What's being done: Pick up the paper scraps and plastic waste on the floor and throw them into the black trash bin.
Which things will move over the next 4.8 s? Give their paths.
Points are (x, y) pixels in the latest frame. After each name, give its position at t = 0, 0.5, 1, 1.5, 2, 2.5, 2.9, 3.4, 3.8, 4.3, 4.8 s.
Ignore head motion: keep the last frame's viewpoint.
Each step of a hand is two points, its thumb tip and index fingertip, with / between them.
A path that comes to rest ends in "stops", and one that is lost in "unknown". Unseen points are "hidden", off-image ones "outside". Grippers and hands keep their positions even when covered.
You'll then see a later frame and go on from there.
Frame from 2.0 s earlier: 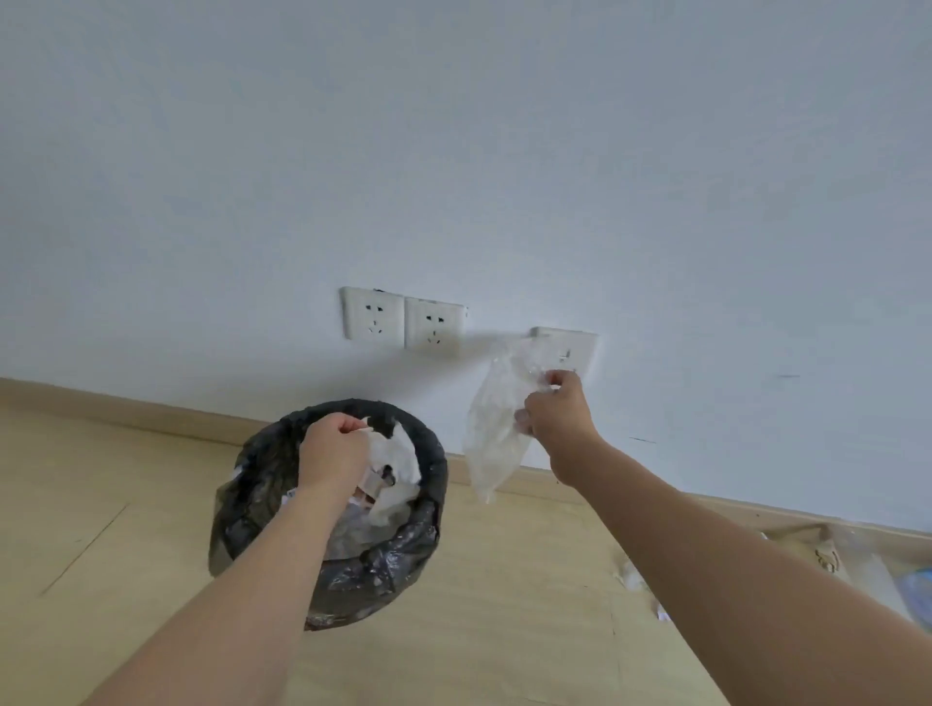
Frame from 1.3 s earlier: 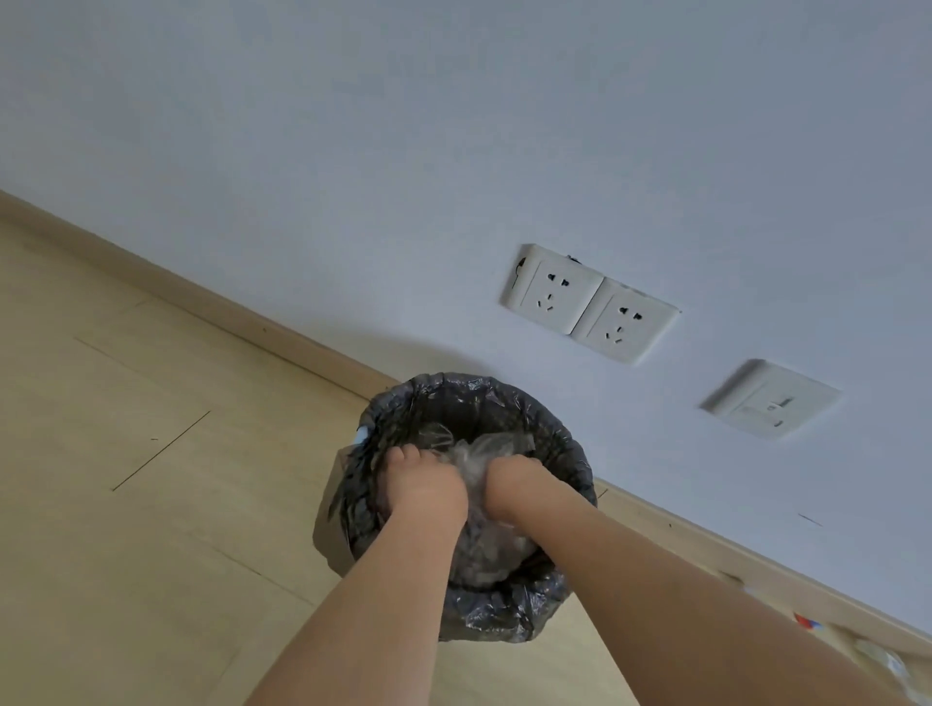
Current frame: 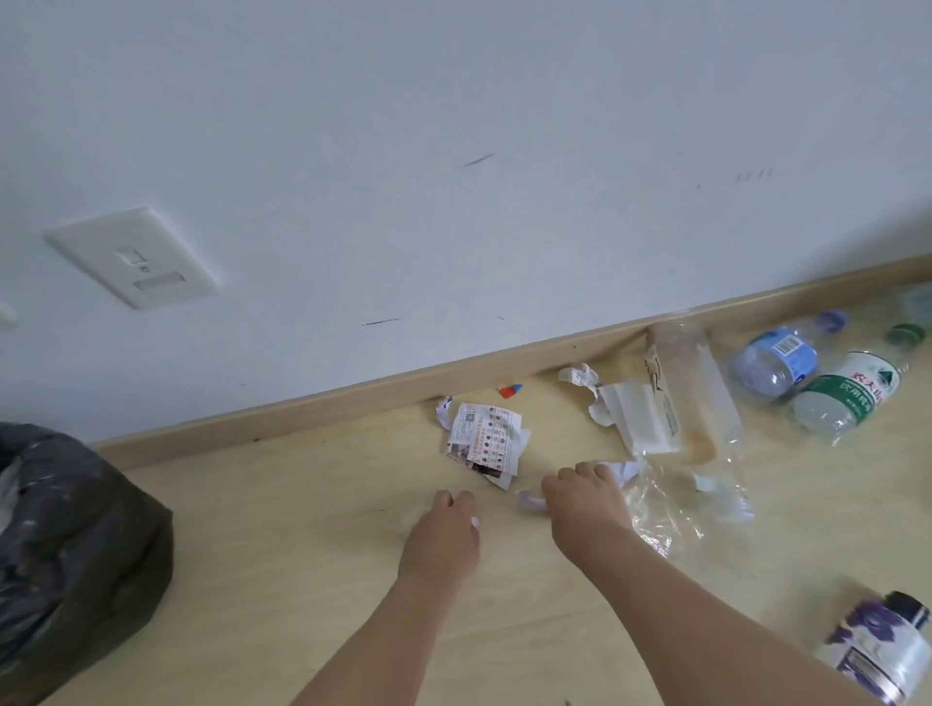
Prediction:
small white-purple paper scrap: hidden (411, 523) (192, 454) (32, 529) outside outside outside hidden hidden hidden hidden
small white paper scrap: (533, 501) (523, 522) (350, 456) outside (10, 518) (10, 518) (10, 518) (10, 518) hidden hidden hidden
crumpled translucent white scrap: (415, 520) (415, 520) (415, 520) (415, 520) (415, 520) (465, 531) (373, 494) outside hidden hidden hidden
crumpled bluish paper scrap: hidden hidden hidden hidden (516, 587) (509, 542) (503, 508) outside outside hidden hidden
left hand: (466, 515)/(466, 510) (397, 533)/(410, 543) (134, 476)/(146, 498) outside (215, 457)/(238, 428) (455, 532)/(450, 520) (353, 489)/(363, 497) outside outside outside (334, 484)/(357, 443)
right hand: (574, 504)/(556, 490) (521, 537)/(503, 493) (307, 469)/(316, 486) outside (480, 463)/(487, 419) (578, 556)/(559, 540) (522, 510)/(501, 504) outside outside (9, 466)/(26, 430) (508, 450)/(502, 406)

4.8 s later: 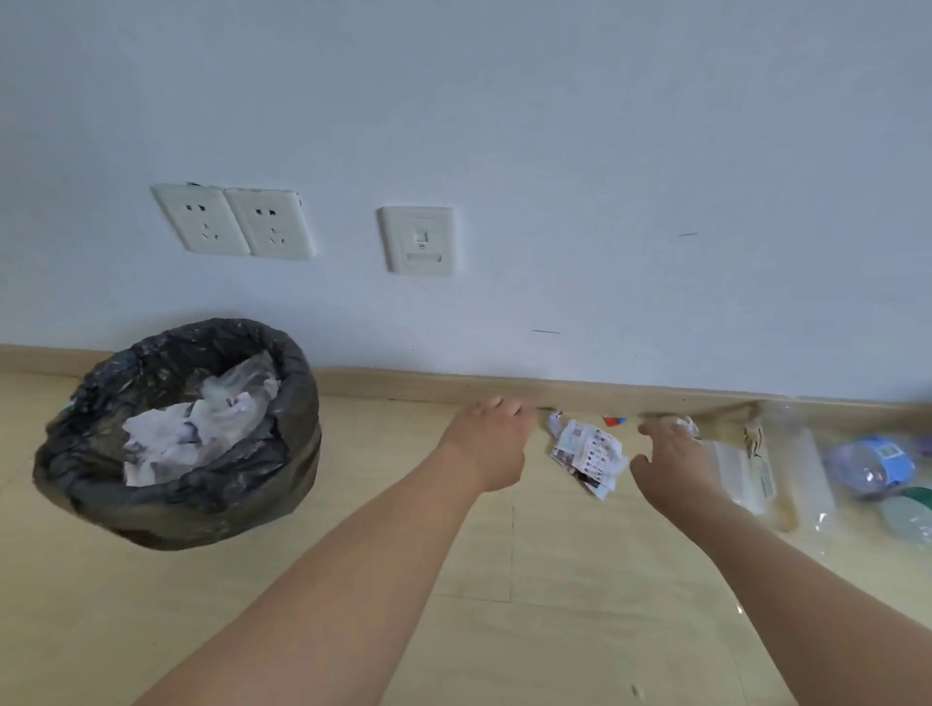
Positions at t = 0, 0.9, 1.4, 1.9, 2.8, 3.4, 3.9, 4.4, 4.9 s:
printed paper leaflet: (588, 454) (559, 484) (544, 471) (477, 402) (196, 393) (163, 414) stops
red and blue scrap: (615, 421) hidden hidden (560, 406) (236, 383) hidden hidden hidden hidden
tiny printed paper scrap: (555, 422) (555, 422) (555, 422) (555, 422) (555, 422) (555, 422) (562, 428) (561, 424) (451, 390)
twisted white paper strip: (684, 426) (684, 426) (684, 426) (684, 426) (684, 426) (684, 426) (676, 421) (644, 443) (525, 378)
left hand: (506, 440)/(524, 417) (550, 499)/(551, 468) (532, 487)/(533, 492) (457, 420)/(464, 425) (166, 393)/(164, 386) (481, 384)/(489, 378) (553, 437)/(556, 438) (553, 431)/(554, 435) (429, 392)/(441, 399)
right hand: (643, 460)/(639, 426) (629, 429)/(626, 426) (631, 444)/(617, 433) (569, 406)/(552, 404) (236, 363)/(230, 361) (607, 428)/(617, 408) (677, 437)/(686, 421) (656, 425)/(647, 432) (536, 369)/(519, 372)

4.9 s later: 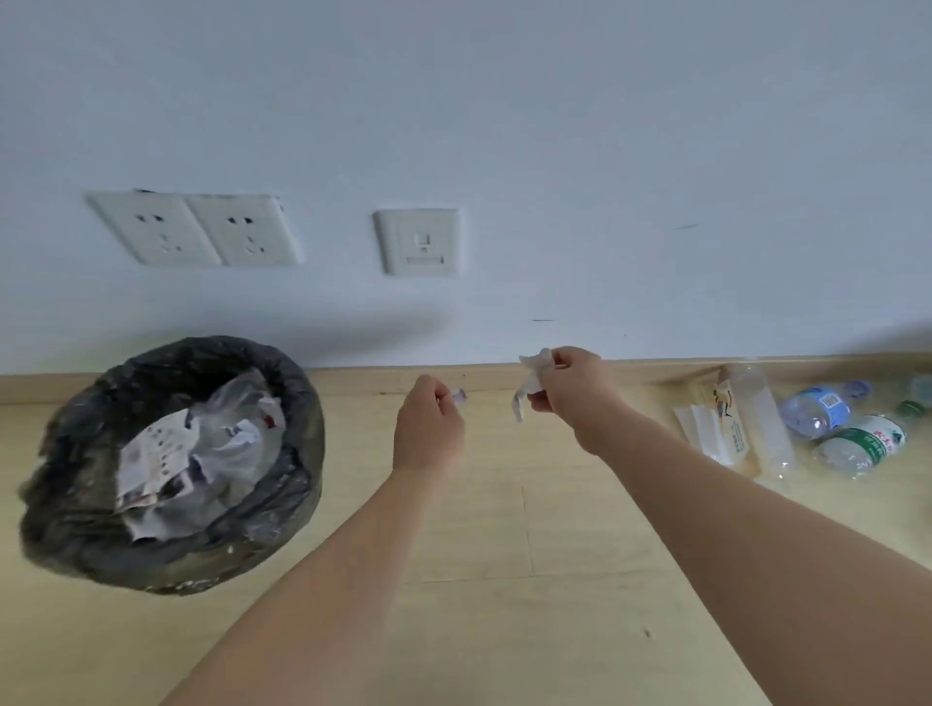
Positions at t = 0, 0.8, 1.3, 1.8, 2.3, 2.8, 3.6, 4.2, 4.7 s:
tiny printed paper scrap: (459, 396) (46, 456) hidden hidden hidden hidden hidden hidden hidden
crumpled white paper piece: (685, 470) (685, 470) (685, 470) (664, 481) (540, 463) (233, 359) hidden hidden hidden
clear plastic wrapper: (731, 533) (731, 533) (731, 533) (695, 498) (622, 430) (356, 300) (156, 411) (201, 412) (174, 381)
left hand: (435, 400)/(449, 405) (188, 382)/(200, 366) (631, 477)/(640, 458) (649, 477)/(644, 477) (526, 452)/(529, 449) (212, 351)/(217, 366) (33, 541)/(74, 496) (177, 472)/(199, 425) (196, 415)/(194, 397)
right hand: (546, 369)/(530, 374) (362, 365)/(336, 342) (735, 499)/(735, 475) (678, 522)/(705, 502) (642, 455)/(633, 454) (388, 324)/(361, 278) (178, 480)/(194, 466) (236, 471)/(249, 469) (346, 406)/(335, 372)

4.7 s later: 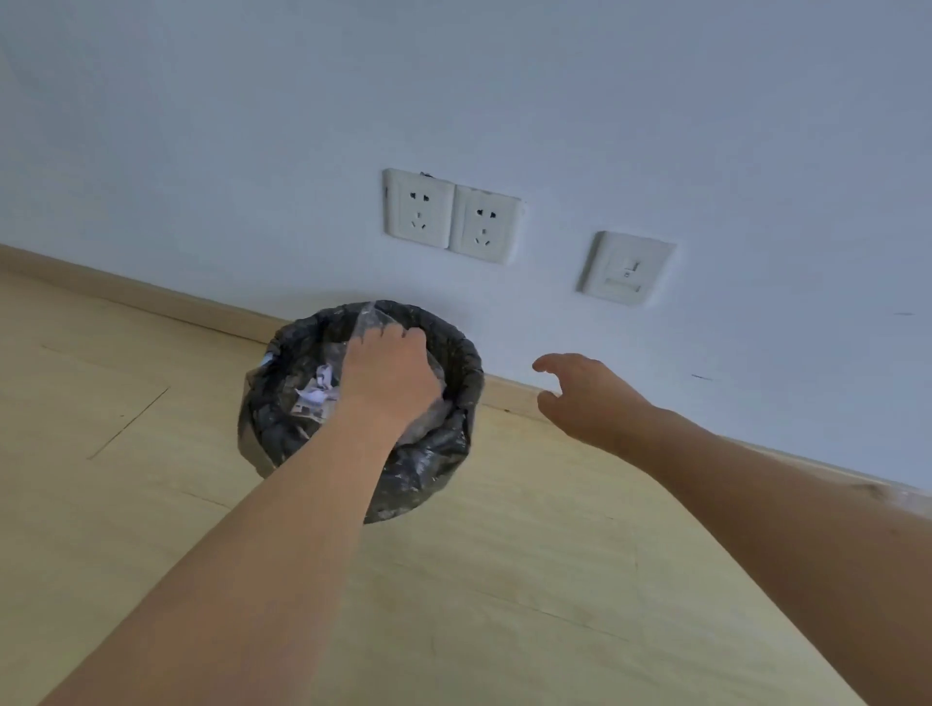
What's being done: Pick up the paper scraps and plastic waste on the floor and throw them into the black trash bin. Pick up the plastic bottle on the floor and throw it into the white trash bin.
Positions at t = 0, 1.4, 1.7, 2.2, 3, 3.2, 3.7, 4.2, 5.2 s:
folded white paper: (859, 562) (859, 562) (859, 562) (857, 560) (822, 566) (809, 558) (594, 450) (367, 364) hidden
left hand: (417, 357)/(413, 345) (885, 612)/(883, 570) (874, 626)/(876, 571) (863, 584)/(860, 573) (820, 566)/(820, 574) (801, 552)/(809, 564) (563, 445)/(572, 458) (292, 372)/(309, 343) outside/(891, 501)
right hand: (543, 389)/(532, 360) outside outside outside outside outside (656, 490)/(642, 488) (419, 355)/(400, 344) outside

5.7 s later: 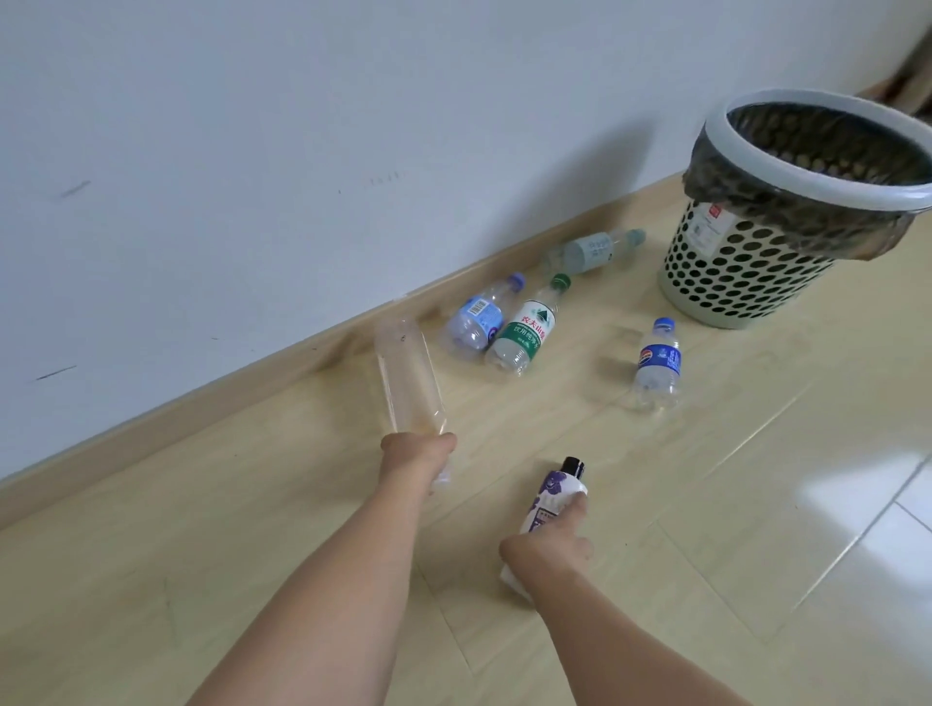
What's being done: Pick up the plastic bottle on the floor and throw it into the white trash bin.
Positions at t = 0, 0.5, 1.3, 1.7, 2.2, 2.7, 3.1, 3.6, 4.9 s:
clear bottle with white cap: (411, 387) (465, 282) outside outside (822, 122) (756, 193) (757, 192) (763, 174) (763, 174)
purple and white Lux bottle: (545, 524) (717, 294) outside outside (863, 139) (784, 204) (779, 216) stops
green-label water bottle: (527, 329) (527, 329) (527, 329) (527, 329) hidden hidden hidden hidden (552, 332)
small Pepsi bottle: (658, 361) (658, 361) (658, 361) (658, 361) (658, 361) (658, 361) (658, 361) (658, 361) (695, 337)
left hand: (455, 441)/(421, 450) (508, 293)/(478, 311) outside outside (861, 65)/(843, 47) (782, 144)/(774, 127) (782, 146)/(777, 122) (797, 93)/(784, 84) (628, 295)/(575, 281)
right hand: (520, 552)/(575, 504) (677, 311)/(711, 301) outside outside (882, 108)/(878, 92) (804, 192)/(792, 163) (801, 196)/(794, 171) (818, 143)/(811, 126) (682, 302)/(687, 291)

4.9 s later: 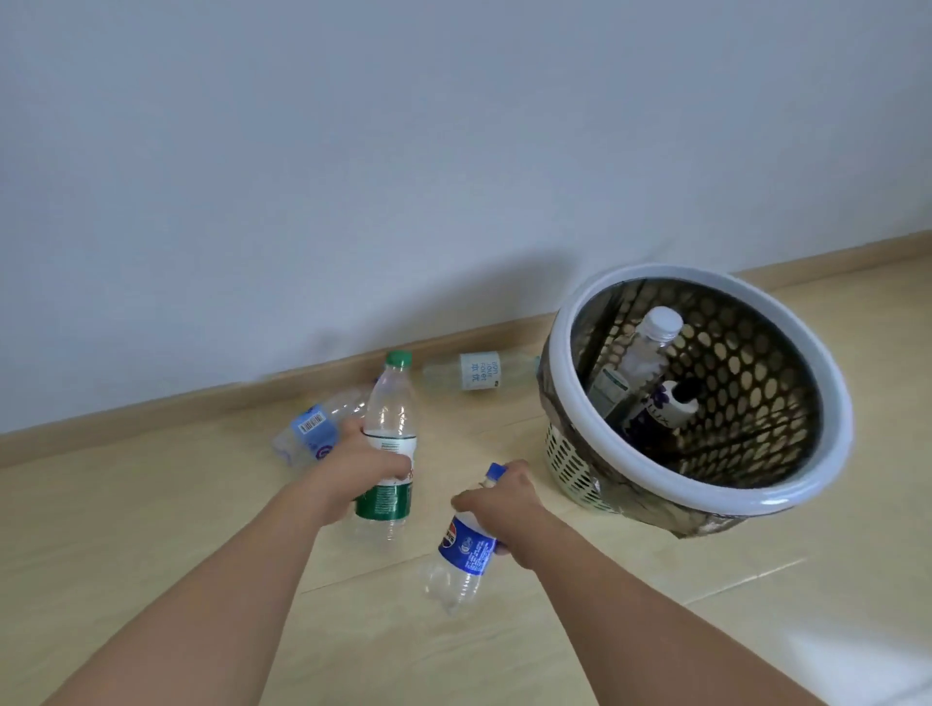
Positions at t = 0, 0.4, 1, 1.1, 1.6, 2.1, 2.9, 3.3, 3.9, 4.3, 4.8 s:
green-label water bottle: (386, 454) (570, 296) (682, 332) (664, 348) (628, 378) (622, 406) (606, 386) (599, 376) stops
small Pepsi bottle: (467, 542) (653, 584) (743, 398) (719, 406) (689, 443) (682, 451) hidden hidden hidden hidden (766, 491)
Ganten bottle with purple cap: (317, 429) (317, 429) (317, 429) (317, 429) (317, 429) (317, 429) (317, 429) (317, 429) (317, 456) (344, 365) (745, 331)
pale blue-label bottle: (479, 370) (479, 370) (479, 370) (479, 370) (479, 370) (479, 370) (479, 370) (479, 370) (425, 426) (526, 430) (903, 401)
left hand: (409, 471)/(381, 428) (620, 230)/(528, 228) (716, 311)/(661, 242) (698, 330)/(654, 270) (643, 360)/(622, 314) (612, 378)/(616, 369) (403, 338)/(410, 328) (340, 404)/(328, 394) (339, 452)/(305, 431) (377, 329)/(310, 285) (776, 293)/(712, 202)
right hand: (456, 501)/(491, 480) (687, 490)/(682, 466) (764, 313)/(783, 321) (723, 351)/(749, 348) (716, 419)/(705, 394) (716, 426)/(705, 406) (619, 358)/(596, 332) (466, 387)/(460, 360) (423, 446)/(435, 403) (499, 410)/(555, 383) (910, 394)/(915, 344)

